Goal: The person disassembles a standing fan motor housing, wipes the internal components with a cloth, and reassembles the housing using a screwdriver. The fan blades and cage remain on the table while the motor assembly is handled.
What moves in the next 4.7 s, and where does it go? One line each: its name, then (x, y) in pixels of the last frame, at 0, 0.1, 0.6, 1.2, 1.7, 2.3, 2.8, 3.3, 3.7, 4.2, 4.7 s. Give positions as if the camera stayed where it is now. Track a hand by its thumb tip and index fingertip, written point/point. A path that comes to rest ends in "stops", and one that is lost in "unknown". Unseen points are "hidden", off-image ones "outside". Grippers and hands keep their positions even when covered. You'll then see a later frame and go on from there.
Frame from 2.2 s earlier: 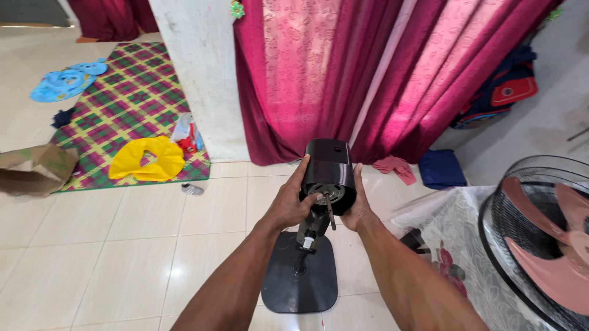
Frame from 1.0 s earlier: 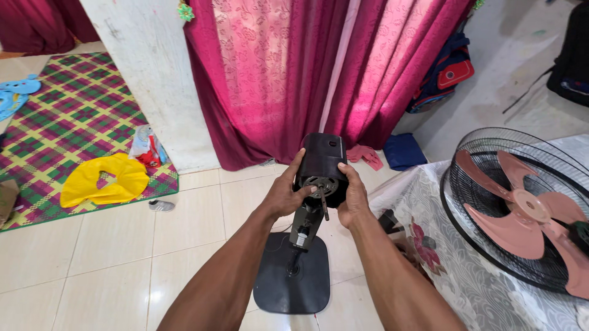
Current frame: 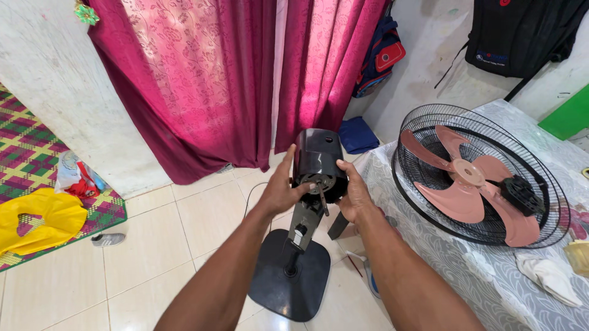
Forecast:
left hand: (314, 186)/(292, 142) (308, 189)/(287, 142) (299, 168)/(286, 157) (304, 159)/(297, 164) (307, 166)/(285, 169) (310, 156)/(311, 168) (310, 157)/(307, 170) (314, 150)/(291, 161) (307, 148)/(306, 164) (308, 154)/(280, 163) (297, 149)/(287, 159)
right hand: (341, 162)/(330, 166) (339, 159)/(329, 164) (337, 162)/(331, 163) (339, 158)/(329, 164) (337, 162)/(331, 152) (311, 184)/(341, 156) (303, 184)/(335, 150) (305, 183)/(330, 150) (310, 170)/(341, 141) (345, 155)/(338, 150) (361, 159)/(355, 160)

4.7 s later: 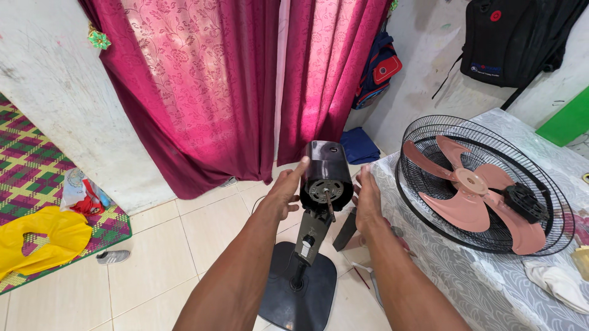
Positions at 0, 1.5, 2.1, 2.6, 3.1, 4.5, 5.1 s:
glossy black motor housing: (327, 166) (326, 175) (340, 164) stops
black perforated motor cover plate: (525, 202) (525, 202) (525, 202) (525, 202) (505, 209) (453, 164) (392, 178)
pink fan blade: (470, 181) (470, 181) (470, 181) (484, 190) (477, 186) stops
left hand: (305, 161)/(294, 171) (360, 153)/(338, 142) (430, 175)/(411, 157) (496, 198)/(482, 178) (492, 195)/(477, 177) (448, 157)/(445, 160) (388, 175)/(390, 176)
right hand: (368, 169)/(361, 170) (384, 176)/(388, 181) (436, 183)/(440, 187) (501, 204)/(507, 206) (510, 208)/(517, 194) (463, 158)/(466, 164) (418, 164)/(416, 162)

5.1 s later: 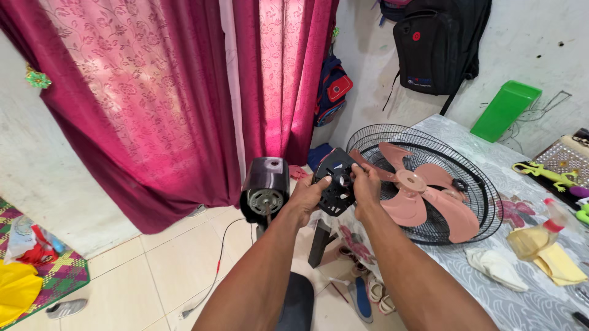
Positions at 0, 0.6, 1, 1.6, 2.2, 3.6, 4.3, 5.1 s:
black perforated motor cover plate: (335, 182) (303, 202) (289, 205) (275, 223) (272, 211) (274, 204) (274, 204) (294, 233)
left hand: (329, 180)/(333, 180) (292, 192)/(295, 180) (269, 196)/(272, 185) (252, 211)/(257, 203) (255, 207)/(253, 194) (254, 201)/(251, 186) (268, 187)/(255, 196) (276, 220)/(302, 232)
right hand: (355, 166)/(355, 165) (326, 184)/(321, 170) (311, 184)/(305, 172) (293, 200)/(286, 189) (291, 203)/(289, 187) (297, 216)/(296, 204) (289, 211)/(292, 197) (303, 215)/(295, 205)

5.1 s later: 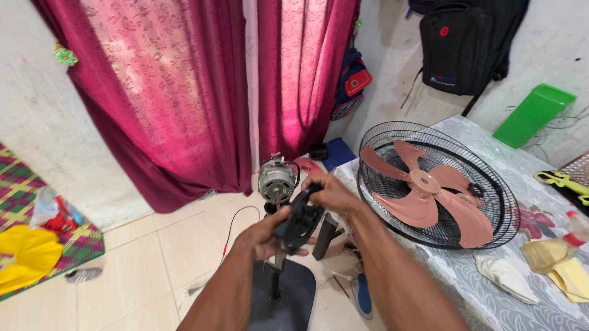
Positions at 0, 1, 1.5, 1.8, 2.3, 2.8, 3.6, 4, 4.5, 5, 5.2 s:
black perforated motor cover plate: (300, 220) (341, 166) (347, 160) (355, 161) (337, 157) (338, 181) (332, 165) (332, 170) (339, 166) (334, 161) (333, 153)
white cloth: (504, 278) (521, 274) (489, 290) (456, 254) (368, 159) (379, 156) (367, 159) (367, 147) (378, 140) (380, 152) (371, 149)
left hand: (284, 205)/(308, 219) (326, 153)/(348, 161) (334, 148)/(356, 156) (341, 148)/(363, 158) (325, 157)/(344, 159) (329, 161)/(347, 163) (316, 154)/(341, 154) (322, 156)/(340, 159) (321, 155)/(348, 158) (320, 152)/(338, 153) (318, 148)/(337, 149)
right hand: (311, 203)/(303, 193) (475, 259)/(496, 253) (477, 274)/(488, 275) (439, 238)/(440, 236) (343, 171)/(346, 157) (362, 161)/(354, 151) (356, 169)/(351, 156) (351, 153)/(343, 143) (366, 143)/(358, 132) (363, 151)/(354, 144) (350, 166)/(339, 150)

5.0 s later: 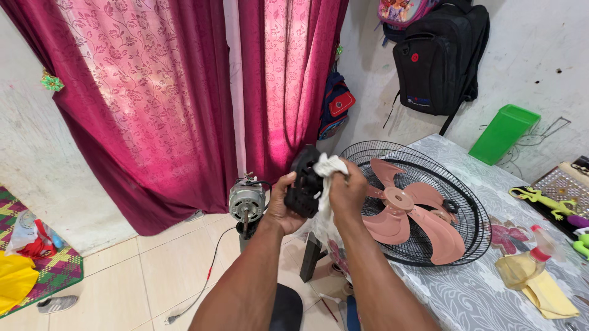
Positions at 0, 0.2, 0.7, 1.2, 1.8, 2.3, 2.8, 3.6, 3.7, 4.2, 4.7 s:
black perforated motor cover plate: (306, 182) (304, 175) (303, 175) (300, 168) (304, 176) (303, 178) (312, 176) (308, 194) (311, 196) (304, 180) (299, 178)
white cloth: (328, 175) (310, 172) (307, 184) (279, 192) (321, 167) (318, 183) (302, 163) (315, 160) (315, 161) (322, 185) (316, 190)
left hand: (291, 174)/(310, 175) (290, 169)/(309, 171) (283, 169)/(304, 169) (278, 162)/(303, 170) (286, 170)/(310, 169) (297, 169)/(311, 170) (298, 167)/(313, 171) (306, 172)/(312, 163) (308, 175)/(315, 164) (293, 166)/(298, 161) (283, 165)/(292, 160)
right hand: (332, 173)/(324, 166) (317, 187)/(306, 172) (317, 192)/(316, 177) (294, 203)/(286, 187) (327, 176)/(326, 159) (322, 193)/(325, 187) (308, 175)/(307, 161) (325, 167)/(318, 157) (330, 169)/(321, 156) (326, 189)/(321, 185) (328, 194)/(320, 187)

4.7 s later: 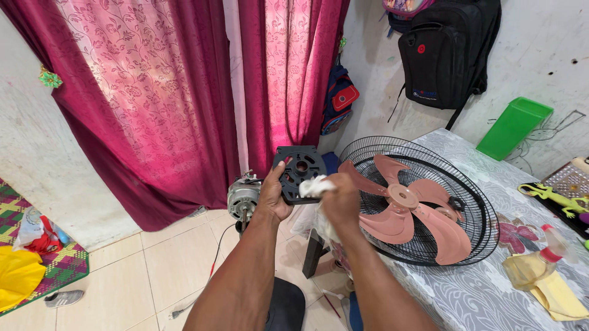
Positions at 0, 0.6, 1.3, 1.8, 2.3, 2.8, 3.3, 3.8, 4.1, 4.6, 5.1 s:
black perforated motor cover plate: (300, 174) (316, 170) (300, 174) (304, 182) (301, 181) (302, 184) (300, 184) (299, 176) (299, 181) (271, 218) (254, 219)
white cloth: (316, 188) (334, 169) (313, 177) (321, 176) (341, 232) (449, 273) (458, 288) (458, 288) (458, 288) (458, 288) hidden
left hand: (284, 160)/(293, 156) (302, 162)/(307, 158) (293, 152)/(316, 162) (299, 163)/(315, 172) (284, 159)/(308, 170) (282, 166)/(310, 177) (281, 166)/(307, 179) (275, 159)/(288, 163) (265, 161)/(278, 165) (222, 160)/(235, 164) (240, 204)/(245, 199)
right hand: (330, 190)/(321, 182) (326, 163)/(314, 161) (310, 181)/(308, 171) (320, 180)/(323, 174) (337, 203)/(332, 206) (464, 262)/(469, 266) (441, 236)/(456, 230) (303, 199)/(309, 178) (317, 187)/(315, 172) (283, 202)/(271, 184) (257, 207)/(248, 192)

